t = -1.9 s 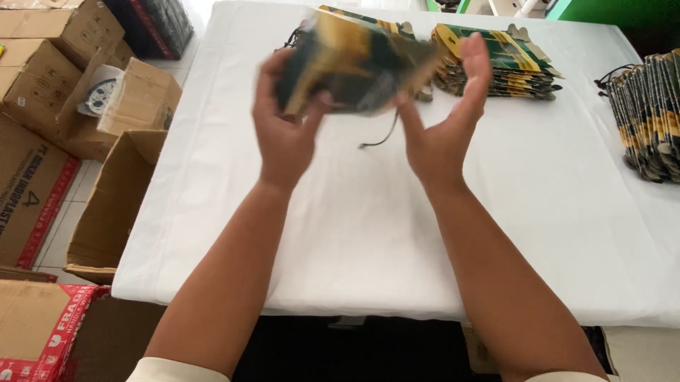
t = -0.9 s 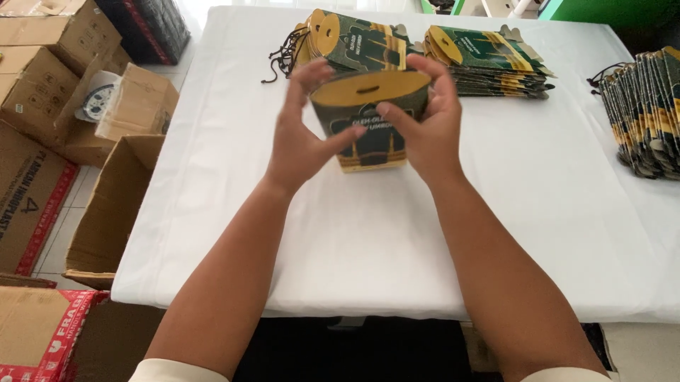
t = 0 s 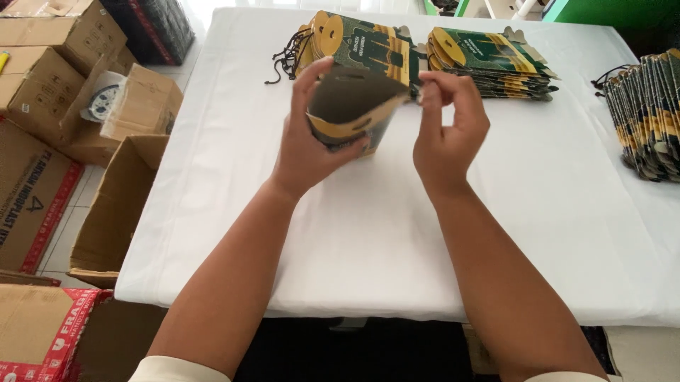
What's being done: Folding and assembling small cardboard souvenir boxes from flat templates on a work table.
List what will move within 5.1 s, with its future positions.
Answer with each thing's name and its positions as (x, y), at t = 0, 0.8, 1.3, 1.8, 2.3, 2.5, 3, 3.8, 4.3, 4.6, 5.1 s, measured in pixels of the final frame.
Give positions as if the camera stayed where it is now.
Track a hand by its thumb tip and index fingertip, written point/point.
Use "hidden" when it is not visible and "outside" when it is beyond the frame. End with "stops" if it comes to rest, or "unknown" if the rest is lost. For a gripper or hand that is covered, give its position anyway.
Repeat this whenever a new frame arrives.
green and gold souvenir box: (353, 110) (358, 122) (354, 121) (348, 121) (350, 121) (349, 121) (352, 125) stops
left hand: (368, 136)/(328, 64) (366, 153)/(328, 67) (331, 105)/(332, 75) (316, 99)/(328, 86) (308, 92)/(334, 88) (306, 95)/(333, 87) (324, 100)/(322, 85) (320, 93)/(305, 101) (339, 106)/(312, 115) (331, 98)/(334, 105) (340, 105)/(339, 105)
right hand: (433, 84)/(421, 75) (397, 104)/(393, 116) (372, 118)/(368, 105) (373, 115)/(381, 94) (377, 111)/(383, 92) (377, 111)/(381, 92) (383, 107)/(384, 91) (382, 107)/(387, 103) (385, 105)/(386, 101) (375, 111)/(373, 89) (386, 103)/(379, 94)

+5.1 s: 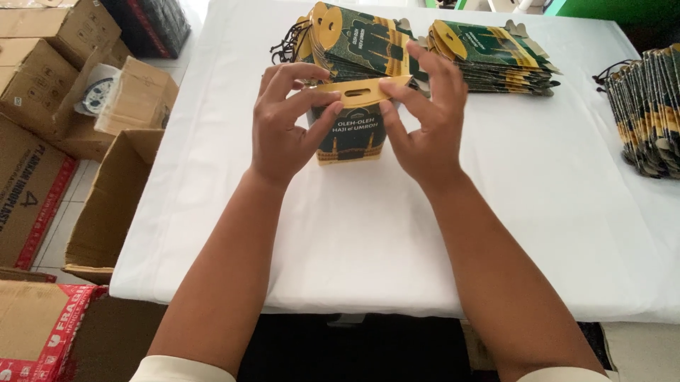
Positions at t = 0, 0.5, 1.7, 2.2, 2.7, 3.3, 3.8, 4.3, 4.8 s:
green and gold souvenir box: (352, 122) (357, 109) hidden hidden hidden hidden hidden hidden hidden
green and gold souvenir box: (365, 38) (365, 38) (365, 38) (366, 42) (394, 47) (399, 55) (350, 93) (345, 99) (345, 98)
left hand: (339, 98)/(338, 98) (355, 149)/(333, 91) (285, 101)/(274, 76) (353, 144)/(351, 125) (326, 119)/(332, 96) (290, 87)/(317, 86) (317, 96)/(317, 83) (364, 133)/(317, 62) (363, 135)/(305, 61)
right hand: (386, 97)/(379, 87) (357, 139)/(381, 76) (351, 154)/(349, 143) (423, 86)/(410, 90) (478, 37)/(451, 34) (445, 71)/(464, 67) (363, 109)/(364, 105) (350, 112)/(364, 72) (370, 117)/(386, 63)

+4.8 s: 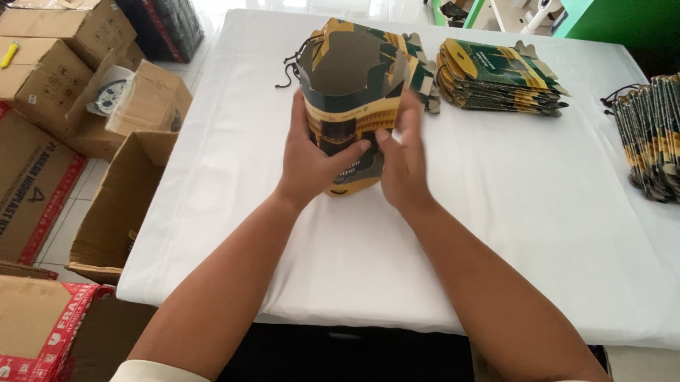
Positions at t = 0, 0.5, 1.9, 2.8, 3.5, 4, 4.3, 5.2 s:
green and gold souvenir box: (354, 111) (363, 118) (348, 123) (363, 126) (363, 124) (346, 118) (372, 116) (353, 125)
left hand: (370, 148)/(317, 74) (376, 156)/(305, 70) (318, 103)/(329, 96) (346, 145)/(346, 120) (348, 145)/(350, 138) (317, 112)/(279, 55) (346, 135)/(349, 101) (360, 153)/(365, 139)
right hand: (378, 131)/(395, 80) (383, 126)/(380, 102) (386, 143)/(399, 107) (365, 149)/(367, 127) (362, 148)/(355, 139) (377, 135)/(391, 118) (401, 113)/(395, 98) (363, 146)/(371, 131)

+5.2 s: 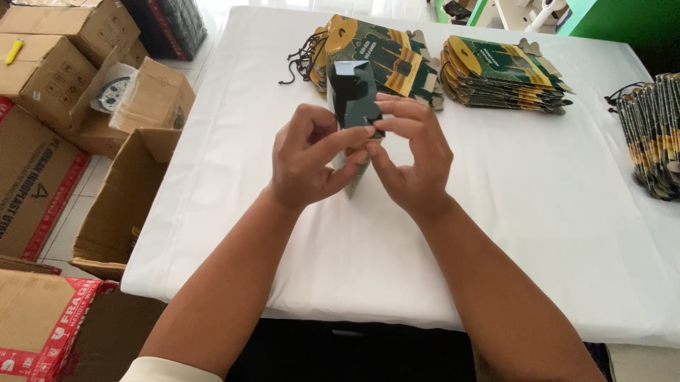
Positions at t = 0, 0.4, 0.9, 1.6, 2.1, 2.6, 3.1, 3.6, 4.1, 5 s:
green and gold souvenir box: (356, 119) (358, 120) (350, 115) (383, 113) (379, 119) (379, 120) (380, 118) (366, 109) (362, 113) (346, 102)
left hand: (363, 147)/(368, 134) (361, 145)/(357, 135) (369, 144)/(335, 117) (360, 131)/(355, 111) (369, 139)/(345, 138) (367, 146)/(344, 141) (367, 142)/(343, 141) (355, 129)/(359, 112) (364, 130)/(372, 112) (348, 119)/(344, 118)
right hand: (366, 141)/(374, 125) (366, 143)/(365, 135) (372, 170)/(361, 115) (375, 121)/(379, 108) (375, 120)/(386, 127) (382, 123)/(388, 138) (383, 125)/(391, 140) (396, 123)/(384, 104) (382, 120)/(381, 105) (363, 130)/(360, 110)

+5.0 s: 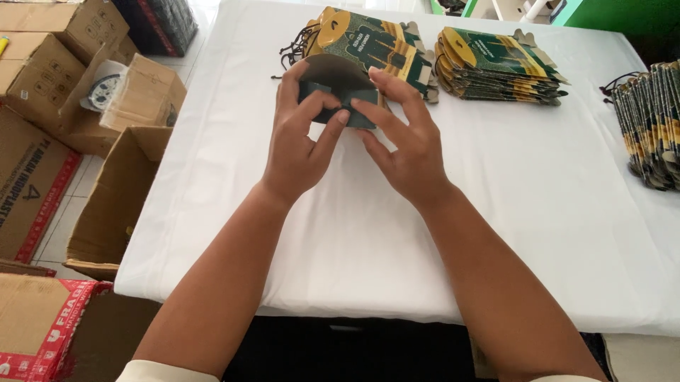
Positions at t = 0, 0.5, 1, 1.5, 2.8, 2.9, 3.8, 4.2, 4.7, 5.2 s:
green and gold souvenir box: (340, 95) (352, 97) (349, 99) (350, 102) (363, 125) (363, 125) (365, 126) (366, 124) (366, 124) (356, 110)
left hand: (341, 112)/(338, 111) (333, 106)/(324, 85) (321, 99)/(314, 81) (367, 176)/(337, 85) (377, 169)/(352, 125) (378, 169)/(353, 126) (377, 170)/(353, 122) (376, 167)/(352, 121) (383, 170)/(359, 125) (350, 134)/(299, 45)
right hand: (357, 123)/(354, 103) (386, 107)/(386, 87) (383, 108)/(389, 83) (362, 154)/(365, 99) (366, 127)/(376, 89) (366, 130)/(375, 90) (369, 124)/(377, 83) (372, 118)/(376, 82) (383, 114)/(385, 82) (367, 134)/(387, 81)

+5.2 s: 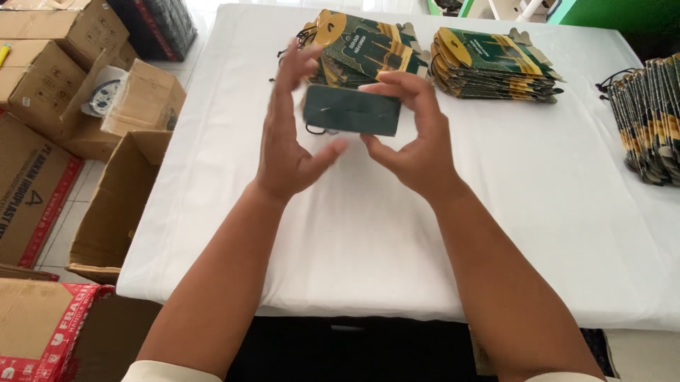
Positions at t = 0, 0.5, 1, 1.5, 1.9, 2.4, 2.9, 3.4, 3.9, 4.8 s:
green and gold souvenir box: (352, 110) (357, 126) (362, 124) (361, 61) (352, 117) (343, 109) (361, 121) (360, 118) (353, 124) (352, 126)
left hand: (346, 134)/(294, 47) (352, 162)/(336, 106) (374, 149)/(341, 105) (320, 95)/(310, 83) (349, 123)/(327, 80) (359, 133)/(304, 58) (376, 159)/(347, 81) (372, 159)/(314, 64) (342, 119)/(340, 92) (341, 115)/(333, 103)
right hand: (363, 134)/(382, 81) (369, 150)/(377, 106) (377, 145)/(388, 107) (405, 87)/(431, 71) (376, 106)/(389, 90) (401, 90)/(399, 85) (401, 114)/(374, 108) (396, 109)/(400, 97) (377, 109)/(372, 86) (373, 121)/(377, 91)

